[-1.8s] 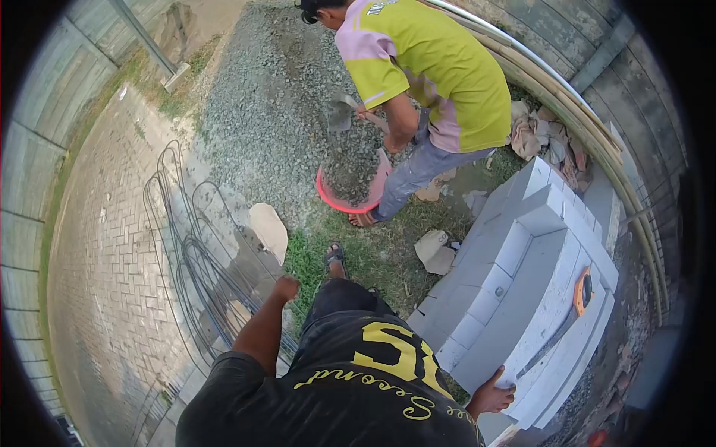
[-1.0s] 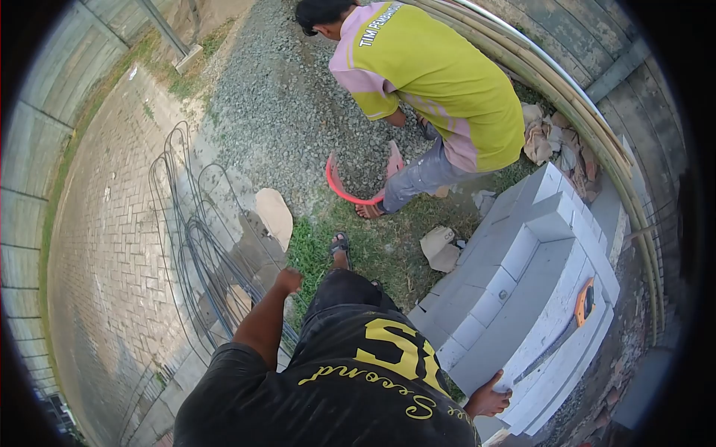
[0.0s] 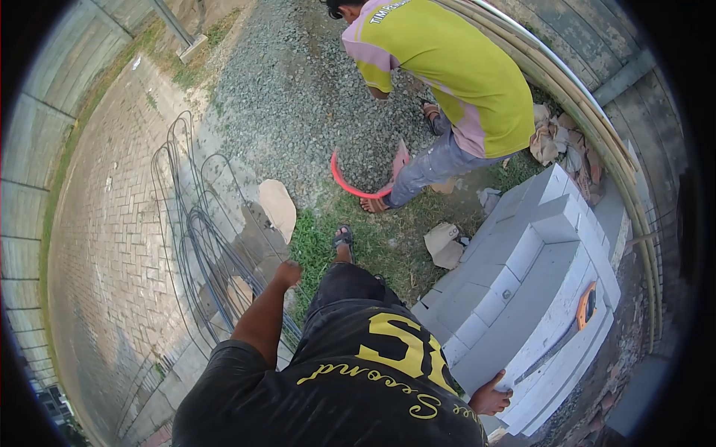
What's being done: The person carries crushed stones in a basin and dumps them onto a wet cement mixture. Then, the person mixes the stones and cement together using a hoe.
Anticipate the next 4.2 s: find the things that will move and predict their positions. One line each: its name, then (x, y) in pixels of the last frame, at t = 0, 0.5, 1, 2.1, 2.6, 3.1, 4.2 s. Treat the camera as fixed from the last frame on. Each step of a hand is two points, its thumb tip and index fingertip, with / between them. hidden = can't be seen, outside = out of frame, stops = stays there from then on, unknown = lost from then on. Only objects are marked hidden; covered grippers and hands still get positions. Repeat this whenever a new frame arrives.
left hand: (302, 268)/(300, 270) (300, 272)/(300, 270) (299, 267)/(297, 268) (293, 267)/(294, 271) (291, 235)/(291, 238) (290, 236)/(292, 239) (280, 220)/(281, 223)
right hand: (503, 372)/(511, 392) (502, 371)/(511, 392) (503, 371)/(511, 392) (503, 371)/(511, 392) (504, 370)/(512, 392) (499, 357)/(507, 378) (496, 329)/(509, 351)

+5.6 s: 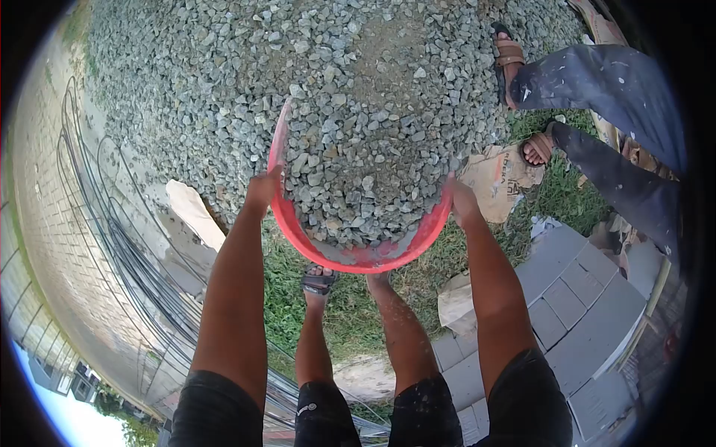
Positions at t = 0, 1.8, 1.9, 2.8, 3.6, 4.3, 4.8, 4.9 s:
red plastic basin: (360, 192) outside hidden outside outside outside outside outside
right hand: (452, 174)/(444, 189) outside unknown

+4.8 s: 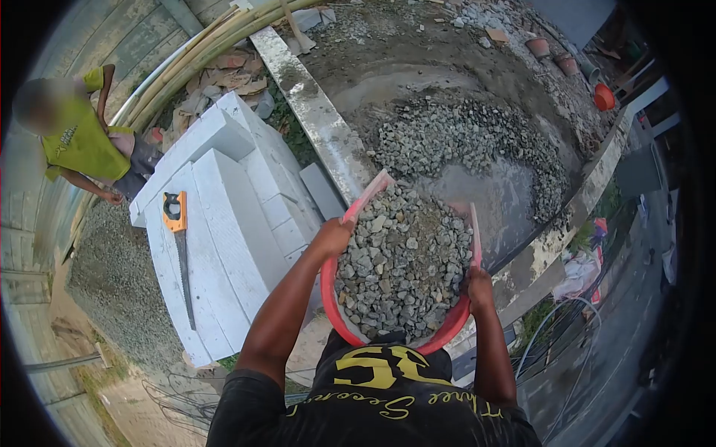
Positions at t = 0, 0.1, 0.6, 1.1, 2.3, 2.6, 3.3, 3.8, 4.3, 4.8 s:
red plastic basin: (401, 268) (405, 255) (400, 241) (396, 231) (413, 218) (434, 227) (457, 223) (477, 207) (491, 198) (505, 201)
left hand: (352, 219)/(346, 235) (357, 209)/(351, 224) (352, 201)/(350, 213) (347, 193)/(346, 204) (366, 174)/(368, 175) (394, 179)/(396, 179) (427, 164)/(427, 168) (456, 145)/(456, 150) (471, 134)/(472, 137) (495, 136)/(494, 140)
right hand: (473, 263)/(468, 275) (476, 252)/(472, 265) (467, 235)/(463, 247) (461, 227)/(458, 236) (476, 215)/(474, 226) (493, 236)/(491, 244) (508, 245)/(507, 251) (525, 233)/(523, 237) (539, 231)/(537, 232) (549, 228)/(549, 230)

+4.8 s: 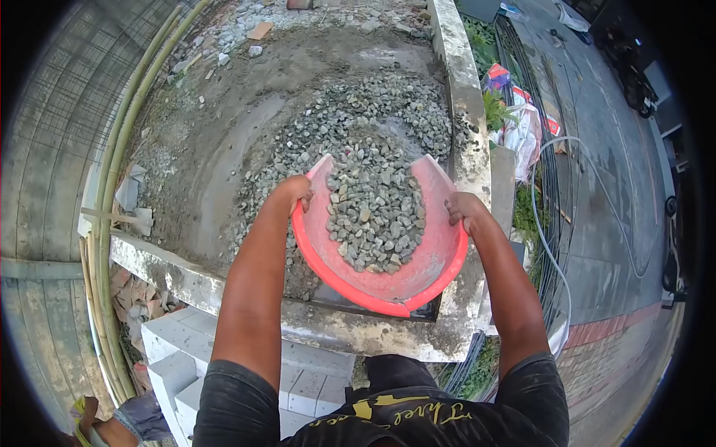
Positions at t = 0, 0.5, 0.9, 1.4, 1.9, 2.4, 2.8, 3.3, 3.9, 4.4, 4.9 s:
red plastic basin: (378, 235) (399, 204) (408, 205) (390, 316) outside outside outside outside outside outside outside
left hand: (308, 181)/(311, 188) (329, 160)/(331, 163) (335, 168)/(342, 169) (313, 284)/(318, 292) outside outside outside outside outside outside outside
right hand: (451, 196)/(452, 201) (470, 163)/(466, 170) (480, 172)/(477, 177) (467, 287)/(466, 292) (347, 412)/(350, 421) outside outside outside outside outside (262, 442)/(259, 438)

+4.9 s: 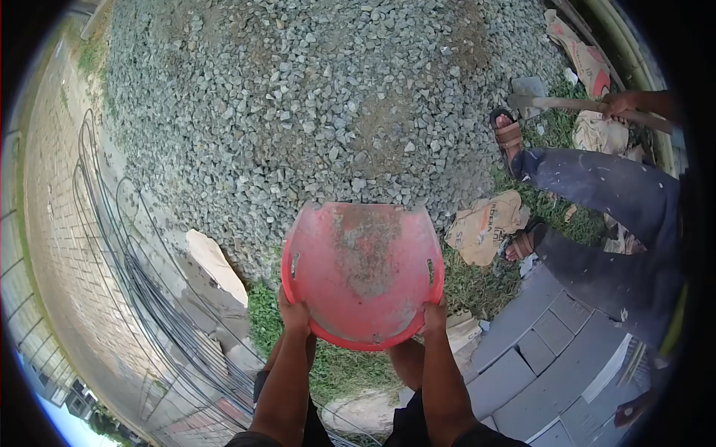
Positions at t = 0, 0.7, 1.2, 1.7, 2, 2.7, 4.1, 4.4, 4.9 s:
red plastic basin: (362, 274) (365, 247) (361, 245) (361, 253) stops
left hand: (304, 297)/(297, 280) (300, 266)/(292, 247) (296, 260)/(288, 242) (271, 326)/(249, 317) (250, 418)/(232, 407) outside stops
right hand: (424, 305)/(431, 287) (428, 270)/(436, 253) (423, 267)/(431, 255) (433, 333)/(463, 311) (459, 409)/(471, 395) outside outside outside outside

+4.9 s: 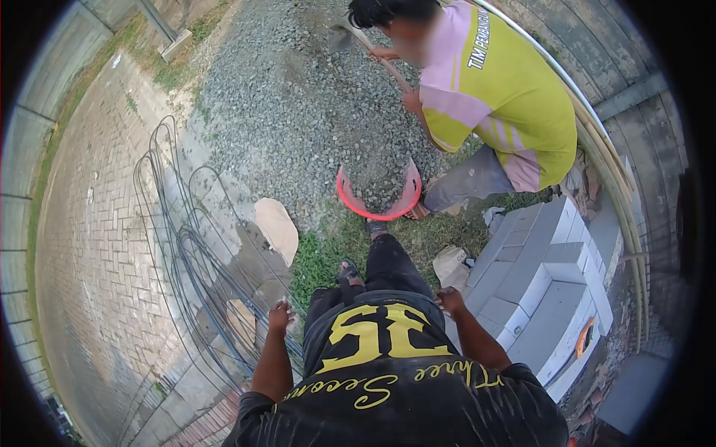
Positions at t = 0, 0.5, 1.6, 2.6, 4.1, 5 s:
right hand: (438, 293)/(438, 294) (437, 289)/(438, 289) (433, 285)/(433, 285) stops

